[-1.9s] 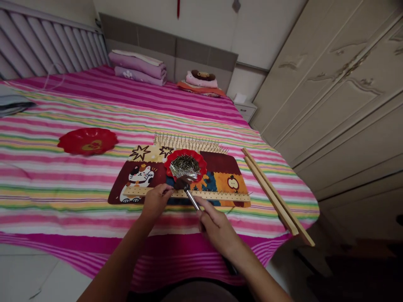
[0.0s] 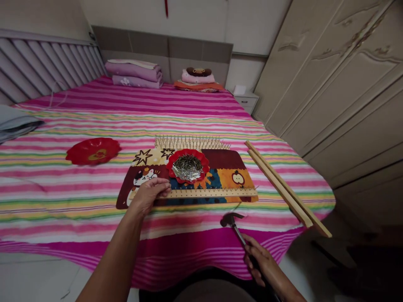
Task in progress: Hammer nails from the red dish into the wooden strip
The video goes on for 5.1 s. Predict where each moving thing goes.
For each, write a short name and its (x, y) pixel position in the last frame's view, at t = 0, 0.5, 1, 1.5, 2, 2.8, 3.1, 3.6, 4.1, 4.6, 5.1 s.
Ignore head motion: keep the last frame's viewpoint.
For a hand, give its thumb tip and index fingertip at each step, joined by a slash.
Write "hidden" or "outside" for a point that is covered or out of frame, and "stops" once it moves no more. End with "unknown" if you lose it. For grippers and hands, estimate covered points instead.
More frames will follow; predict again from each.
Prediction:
claw hammer with metal shaft and black grip: (242, 242) (243, 242) (242, 242) (198, 202) (208, 212) (242, 237) (242, 236) (243, 239) (243, 238) (231, 237) (178, 197)
left hand: (171, 184)/(168, 182) (171, 187)/(167, 186) (171, 188)/(170, 188) (171, 191)/(172, 191) (170, 192)/(171, 192) (188, 174)/(186, 176) (187, 171)/(186, 174) (160, 183)/(159, 183) (163, 188)/(164, 188) (165, 191)/(166, 192) (165, 192)/(166, 195)
right hand: (245, 242)/(239, 232) (245, 243)/(239, 232) (243, 244)/(238, 234) (202, 209)/(195, 197) (211, 218)/(203, 206) (246, 239)/(239, 231) (247, 238)/(239, 230) (245, 239)/(240, 230) (246, 239)/(240, 231) (234, 241)/(229, 228) (182, 200)/(173, 192)

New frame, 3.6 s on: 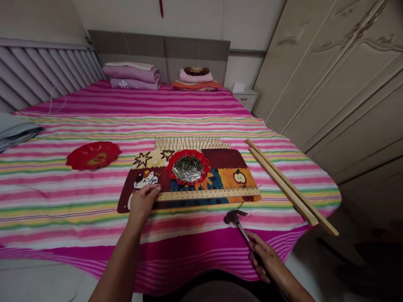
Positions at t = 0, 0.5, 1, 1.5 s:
claw hammer with metal shaft and black grip: (247, 239) (247, 239) (234, 238) (178, 199)
left hand: (160, 185)/(159, 185) (163, 191)/(164, 190) (165, 194)/(166, 194) (165, 194)/(167, 197)
right hand: (249, 240)/(243, 230) (249, 240)/(243, 231) (238, 242)/(232, 228) (182, 203)/(173, 194)

